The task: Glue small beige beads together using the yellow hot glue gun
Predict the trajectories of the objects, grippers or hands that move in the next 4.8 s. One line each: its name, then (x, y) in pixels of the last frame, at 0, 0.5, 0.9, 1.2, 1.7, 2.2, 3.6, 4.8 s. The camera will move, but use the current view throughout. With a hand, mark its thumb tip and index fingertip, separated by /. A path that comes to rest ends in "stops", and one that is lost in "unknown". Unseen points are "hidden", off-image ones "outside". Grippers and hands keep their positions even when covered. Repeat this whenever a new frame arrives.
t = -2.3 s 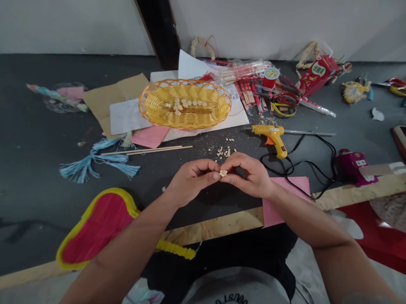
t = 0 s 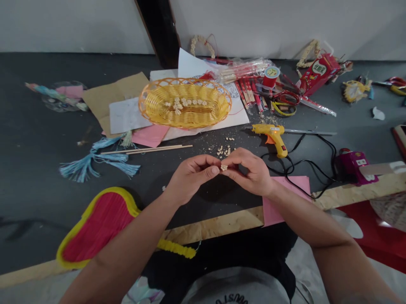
left hand: (223, 169)/(221, 167) (224, 171)/(221, 173) (223, 168)/(221, 166) (224, 169)/(223, 168) (222, 167)/(223, 169) (223, 171)/(224, 170) (223, 172)/(223, 172) (224, 174)/(221, 176)

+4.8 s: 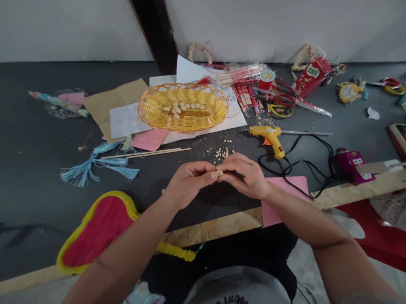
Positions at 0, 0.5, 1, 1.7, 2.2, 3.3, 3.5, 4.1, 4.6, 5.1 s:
small glued beige bead cluster: (219, 173) (220, 174) (221, 174) (220, 175) (221, 173) (231, 159) (232, 156) (220, 170) (218, 169) (219, 173)
left hand: (221, 176)/(219, 178) (221, 175)/(218, 178) (221, 175)/(217, 179) (222, 177)/(218, 178) (221, 175)/(220, 174) (217, 170)/(214, 175) (206, 158)/(202, 179) (223, 175)/(221, 174) stops
right hand: (220, 178)/(215, 172) (219, 180)/(215, 171) (218, 180)/(216, 173) (219, 182)/(215, 170) (219, 179)/(219, 171) (230, 163)/(226, 157) (232, 159)/(227, 154) (220, 175)/(217, 170) (221, 174)/(216, 166) (220, 176)/(214, 172)

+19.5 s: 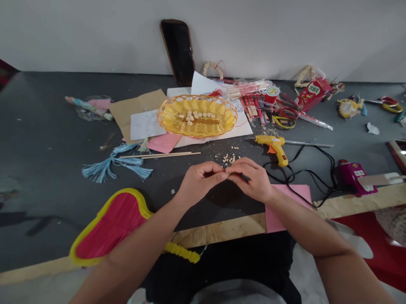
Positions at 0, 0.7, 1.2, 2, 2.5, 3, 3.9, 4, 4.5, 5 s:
small glued beige bead cluster: (224, 150) (220, 119) (217, 113) (217, 114) stops
pile of loose beige beads: (230, 158) (230, 158) (230, 158) (230, 158) (230, 158) (230, 158) (228, 167) (227, 168) (233, 171) (228, 171)
left hand: (229, 175)/(224, 178) (222, 171)/(227, 167) (224, 173)/(230, 173) (224, 174)/(230, 176) (221, 170)/(227, 166) (205, 154)/(189, 170) (206, 158)/(211, 155) (206, 158)/(211, 155) (229, 179)/(234, 164) (217, 163)/(222, 157)
right hand: (229, 174)/(225, 173) (221, 122)/(217, 120) (219, 115)/(218, 115) (219, 115)/(218, 116) (218, 112)/(217, 108) (246, 147)/(240, 141) (233, 165)/(220, 163) (234, 164)/(222, 162) (247, 155)/(238, 155) (237, 158)/(227, 155)

